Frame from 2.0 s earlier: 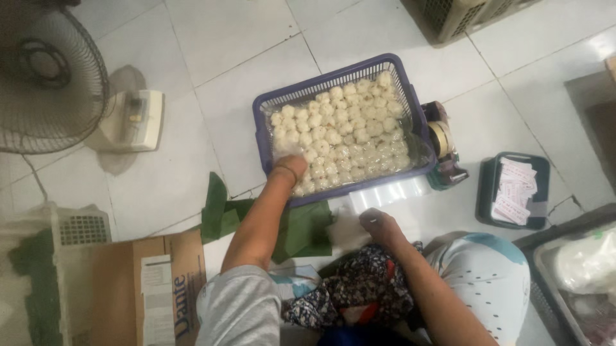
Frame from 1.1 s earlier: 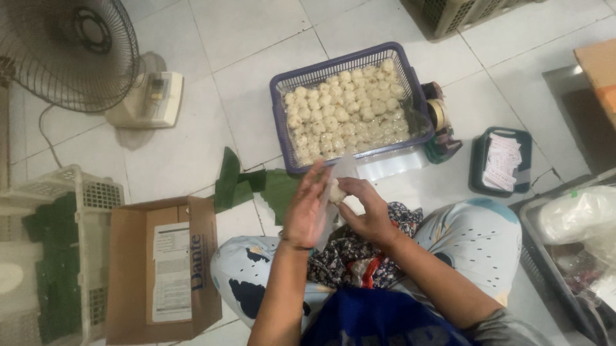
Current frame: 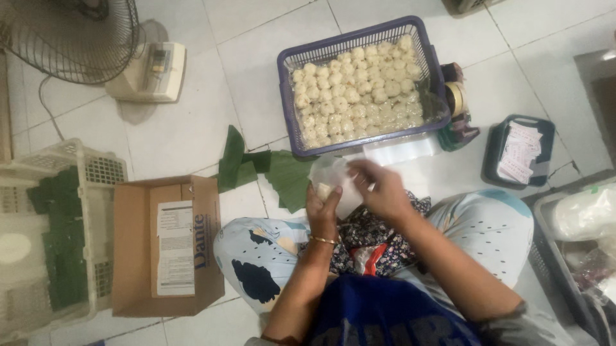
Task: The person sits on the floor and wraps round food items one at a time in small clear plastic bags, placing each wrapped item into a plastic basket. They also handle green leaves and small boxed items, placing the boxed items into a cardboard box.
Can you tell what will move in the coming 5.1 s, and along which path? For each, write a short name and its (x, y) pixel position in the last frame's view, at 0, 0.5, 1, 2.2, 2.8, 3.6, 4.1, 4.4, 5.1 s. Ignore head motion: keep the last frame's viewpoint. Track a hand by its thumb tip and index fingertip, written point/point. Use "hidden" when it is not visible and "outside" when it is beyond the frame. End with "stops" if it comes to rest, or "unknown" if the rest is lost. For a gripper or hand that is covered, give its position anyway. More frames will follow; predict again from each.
white round food ball: (323, 191) (344, 191) (362, 191) (404, 190) (417, 192) (318, 210) hidden hidden hidden
translucent plastic wrapping sheet: (333, 181) (356, 175) (360, 188) (388, 189) (402, 190) (318, 212) hidden hidden hidden
green banana leaf piece: hidden hidden hidden (303, 201) (310, 192) (316, 223) (333, 192) (332, 194) (354, 192)
left hand: (340, 190)/(327, 174) (361, 186)/(360, 185) (352, 187)/(361, 188) (286, 199)/(279, 194) (282, 193)/(280, 192) (293, 201)/(314, 179) (332, 201)/(333, 186) (329, 206)/(336, 185) (351, 192)/(355, 189)
right hand: (354, 179)/(350, 163) (363, 194)/(363, 174) (376, 196)/(372, 189) (397, 185)/(397, 179) (411, 189)/(414, 181) (327, 209)/(329, 201) (343, 200)/(350, 174) (334, 215)/(340, 182) (359, 199)/(367, 193)

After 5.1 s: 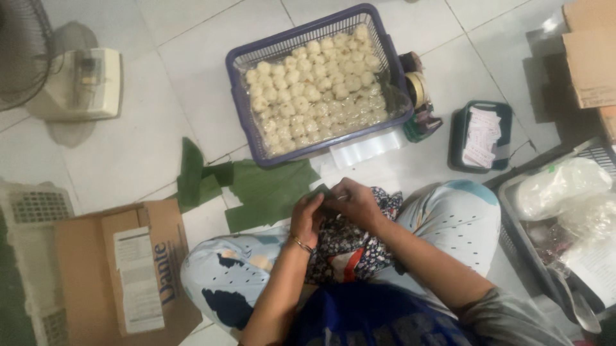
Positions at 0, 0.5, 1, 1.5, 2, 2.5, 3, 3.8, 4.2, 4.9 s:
green banana leaf piece: (323, 195) (369, 155) (371, 157) (355, 163) (319, 187) (328, 207) (341, 208) (334, 217) (330, 220) (320, 215)
small clear plastic bag: hidden (352, 161) (351, 160) (289, 197) (319, 192) (340, 200) (351, 205) (343, 217) (349, 216) (331, 218)
small printed paper label: hidden hidden hidden hidden hidden hidden hidden hidden (504, 146) (361, 239)
left hand: (320, 196)/(325, 192) (348, 157)/(338, 159) (340, 156)/(341, 153) (285, 192)/(287, 195) (322, 200)/(314, 177) (336, 205)/(324, 191) (342, 202)/(339, 189) (336, 210)/(332, 197) (334, 214)/(329, 200) (326, 212)/(314, 195)
right hand: (329, 203)/(337, 195) (371, 154)/(376, 146) (371, 158)/(375, 143) (362, 164)/(366, 155) (336, 196)/(337, 181) (361, 199)/(359, 194) (492, 148)/(498, 147) (494, 144)/(507, 133) (512, 139)/(514, 133) (367, 225)/(361, 218)

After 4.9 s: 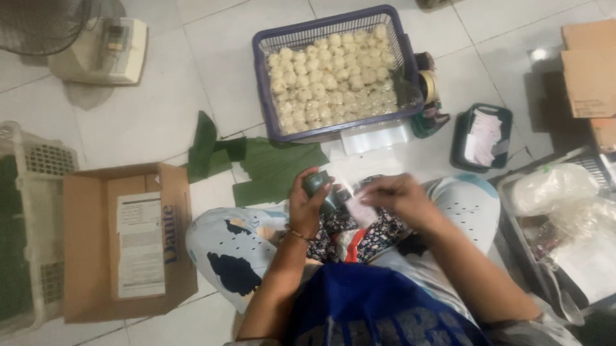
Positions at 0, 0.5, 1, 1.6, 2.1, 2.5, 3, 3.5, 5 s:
green banana leaf piece: (321, 190) (320, 190) (323, 181) (354, 191) (370, 174) (375, 161) (370, 175) (333, 182) (163, 180)
small clear plastic bag: (332, 194) (329, 192) (329, 183) (354, 191) (370, 174) (377, 160) (370, 175) (333, 181) (163, 180)
small printed paper label: (361, 210) (335, 189) (331, 181) hidden hidden hidden hidden (332, 179) (157, 178)
left hand: (328, 186)/(317, 171) (335, 189)/(326, 165) (330, 177)/(318, 160) (338, 180)/(342, 181) (357, 173)/(353, 168) (374, 177)/(373, 170) (367, 181)/(367, 172) (337, 198)/(324, 174) (151, 175)/(153, 167)
right hand: (368, 197)/(363, 192) (339, 182)/(339, 174) (334, 201)/(341, 162) (459, 110)/(465, 105) (448, 124)/(446, 123) (435, 133)/(433, 133) (374, 175)/(377, 161) (344, 191)/(336, 161) (288, 215)/(284, 195)

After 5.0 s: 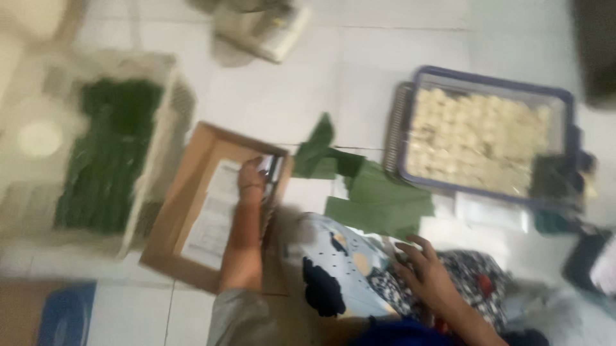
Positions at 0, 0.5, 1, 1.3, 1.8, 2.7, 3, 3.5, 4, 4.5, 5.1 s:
green banana leaf piece: (270, 169) (285, 175) hidden hidden hidden hidden hidden hidden hidden hidden hidden
small clear plastic bag: (270, 169) (285, 175) hidden hidden hidden hidden hidden hidden hidden hidden hidden
small printed paper label: (267, 165) (283, 173) hidden hidden hidden hidden hidden hidden hidden hidden hidden
stack of translucent plastic sheets: (452, 235) (452, 235) (432, 234) (432, 235) (442, 236) (448, 238) stops
translucent plastic wrapping sheet: hidden hidden hidden hidden hidden (393, 219) (396, 229) (424, 175) (452, 119) (425, 131) (439, 224)
left hand: (262, 160)/(264, 152) (344, 174)/(338, 164) (419, 240)/(405, 232) (423, 231)/(415, 220) (416, 224)/(412, 221) (369, 212)/(367, 203) (379, 220)/(373, 220) (489, 92)/(510, 75) (437, 155)/(441, 146) (417, 164)/(415, 160) (426, 225)/(417, 217)
right hand: (397, 267)/(398, 243) (510, 251)/(515, 243) (475, 242)/(470, 232) (469, 237)/(468, 233) (478, 233)/(477, 221) (442, 242)/(444, 218) (441, 241)/(441, 221) (435, 240)/(434, 227) (470, 230)/(455, 223) (458, 256)/(429, 232) (453, 253)/(462, 261)

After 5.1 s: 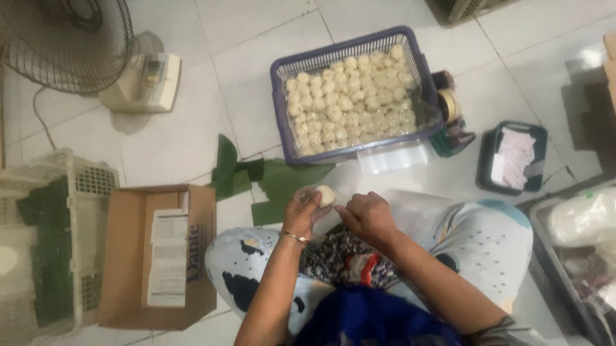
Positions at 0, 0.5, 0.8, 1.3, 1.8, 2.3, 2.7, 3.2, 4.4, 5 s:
translucent plastic wrapping sheet: (332, 187) (313, 217) (317, 218) (321, 211) (325, 196) (335, 198) (344, 190) (351, 191) hidden hidden
white round food ball: (325, 196) (341, 206) (332, 213) (322, 213) (327, 205) (338, 200) (351, 194) (365, 187) hidden hidden
green banana leaf piece: (269, 211) (269, 211) (269, 211) (269, 211) (269, 211) (269, 211) (291, 211) (278, 208) (329, 216) (315, 202)
left hand: (317, 194)/(315, 189) (308, 215)/(310, 206) (303, 208)/(311, 184) (320, 202)/(312, 181) (336, 206)/(330, 186) (342, 197)/(333, 187) (273, 211)/(259, 192) (270, 199)/(267, 200) (315, 193)/(307, 184) (317, 213)/(297, 175)
right hand: (339, 208)/(350, 212) (341, 217)/(342, 194) (338, 227)/(342, 204) (342, 230)/(323, 219) (332, 224)/(340, 190) (340, 211)/(351, 185) (362, 193)/(352, 190) (363, 193)/(360, 182) (326, 223)/(320, 202) (323, 217)/(325, 188)

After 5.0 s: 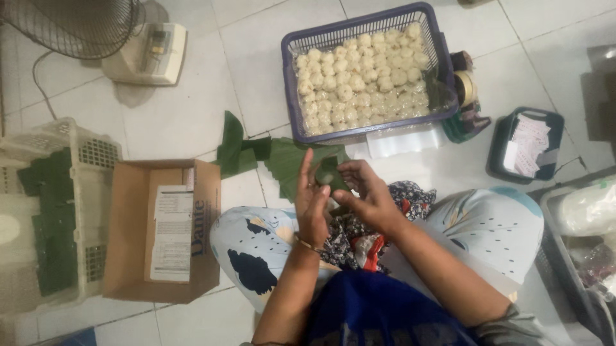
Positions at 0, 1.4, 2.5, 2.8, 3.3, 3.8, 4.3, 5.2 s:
green banana leaf piece: (330, 177) (395, 146) (345, 164) (342, 184) (384, 237) (324, 199) (329, 198) (349, 196)
small clear plastic bag: hidden (374, 154) (347, 163) (347, 183) (394, 240) (328, 202) (336, 200) (356, 196)
small clear plastic bag: hidden hidden hidden (387, 142) (372, 134) (331, 171) stops
left hand: (329, 190)/(310, 151) (366, 145)/(365, 145) (358, 171)/(344, 146) (349, 184)/(345, 162) (385, 233)/(398, 225) (334, 199)/(330, 194) (332, 198)/(331, 191) (349, 195)/(347, 181)
right hand: (335, 194)/(338, 166) (393, 146)/(405, 139) (364, 164)/(362, 162) (389, 140)/(385, 135) (430, 113)/(415, 113) (514, 152)/(519, 152) (515, 153)/(525, 150) (509, 154)/(521, 151)

